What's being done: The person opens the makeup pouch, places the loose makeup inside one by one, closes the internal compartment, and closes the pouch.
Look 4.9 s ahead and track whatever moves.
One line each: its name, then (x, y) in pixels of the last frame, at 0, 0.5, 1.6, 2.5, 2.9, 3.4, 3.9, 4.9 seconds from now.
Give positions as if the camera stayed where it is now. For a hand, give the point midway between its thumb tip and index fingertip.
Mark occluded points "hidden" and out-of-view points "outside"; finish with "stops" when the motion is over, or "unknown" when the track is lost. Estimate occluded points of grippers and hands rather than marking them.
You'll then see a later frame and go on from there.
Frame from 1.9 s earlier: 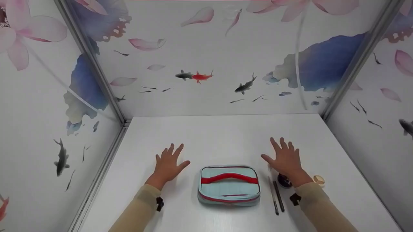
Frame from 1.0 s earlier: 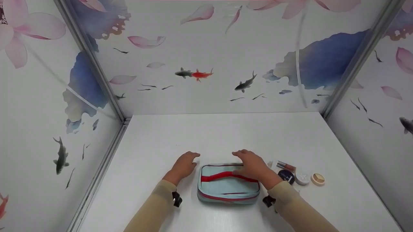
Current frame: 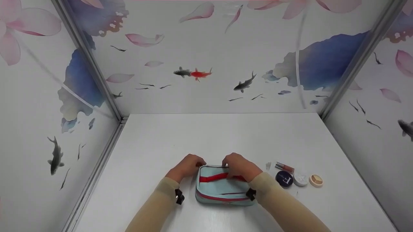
light blue makeup pouch with red trim: (226, 185) (226, 185) (226, 181) (226, 176) (226, 176) (225, 173) stops
left hand: (206, 166) (205, 168) (202, 166) (200, 168) (200, 170) (199, 170) (200, 171) (202, 179)
right hand: (228, 173) (229, 171) (229, 167) (231, 163) (231, 163) (231, 161) stops

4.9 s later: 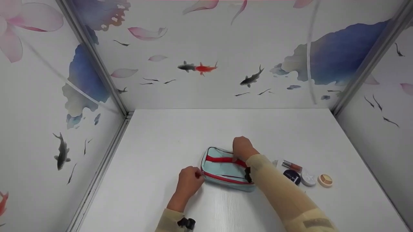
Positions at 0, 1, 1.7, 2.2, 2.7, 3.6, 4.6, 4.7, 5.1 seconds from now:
left hand: (206, 176) (212, 180) (218, 183) (221, 185) (225, 187) (235, 189) (243, 192) stops

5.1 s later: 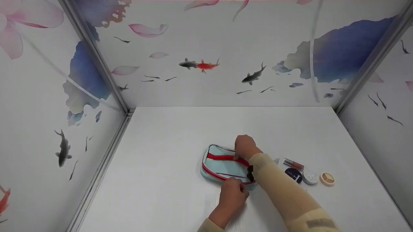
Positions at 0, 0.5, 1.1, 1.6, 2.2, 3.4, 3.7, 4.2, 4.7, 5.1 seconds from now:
light blue makeup pouch with red trim: (230, 166) (229, 167) (230, 167) (229, 168) (229, 168) (220, 167) stops
left hand: (247, 191) (247, 191) (239, 178) (227, 157) (234, 154) (220, 153) (220, 148) stops
right hand: (237, 154) (237, 155) (238, 155) (238, 156) (238, 154) (239, 159) (241, 164) (242, 171) (241, 179) (237, 181)

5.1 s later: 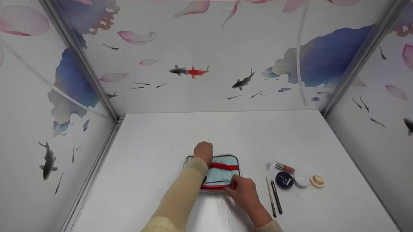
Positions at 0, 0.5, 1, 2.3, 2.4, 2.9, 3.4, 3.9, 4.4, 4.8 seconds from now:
right hand: (231, 187) (234, 188) (234, 188) (237, 188) (238, 188) (243, 185) (246, 184) (247, 181) (247, 178) (248, 176)

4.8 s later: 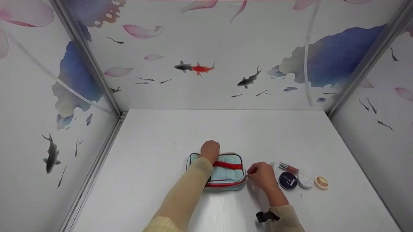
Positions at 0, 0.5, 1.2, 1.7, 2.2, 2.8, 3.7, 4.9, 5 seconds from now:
right hand: (251, 175) (250, 172) (250, 167) (249, 166) (248, 163) (248, 161) (246, 158) (241, 153) (240, 152)

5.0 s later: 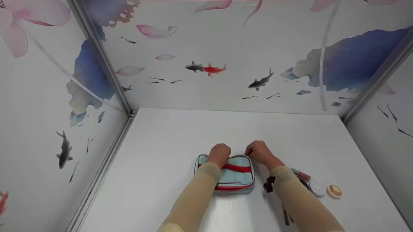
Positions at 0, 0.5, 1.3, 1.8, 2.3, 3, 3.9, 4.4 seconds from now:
left hand: (229, 156) (229, 156) (228, 157) (221, 163) (203, 168) (204, 161) (207, 141) (206, 146)
right hand: (249, 156) (244, 155) (251, 167) (255, 171) (257, 172) (261, 172) (258, 181) (258, 181)

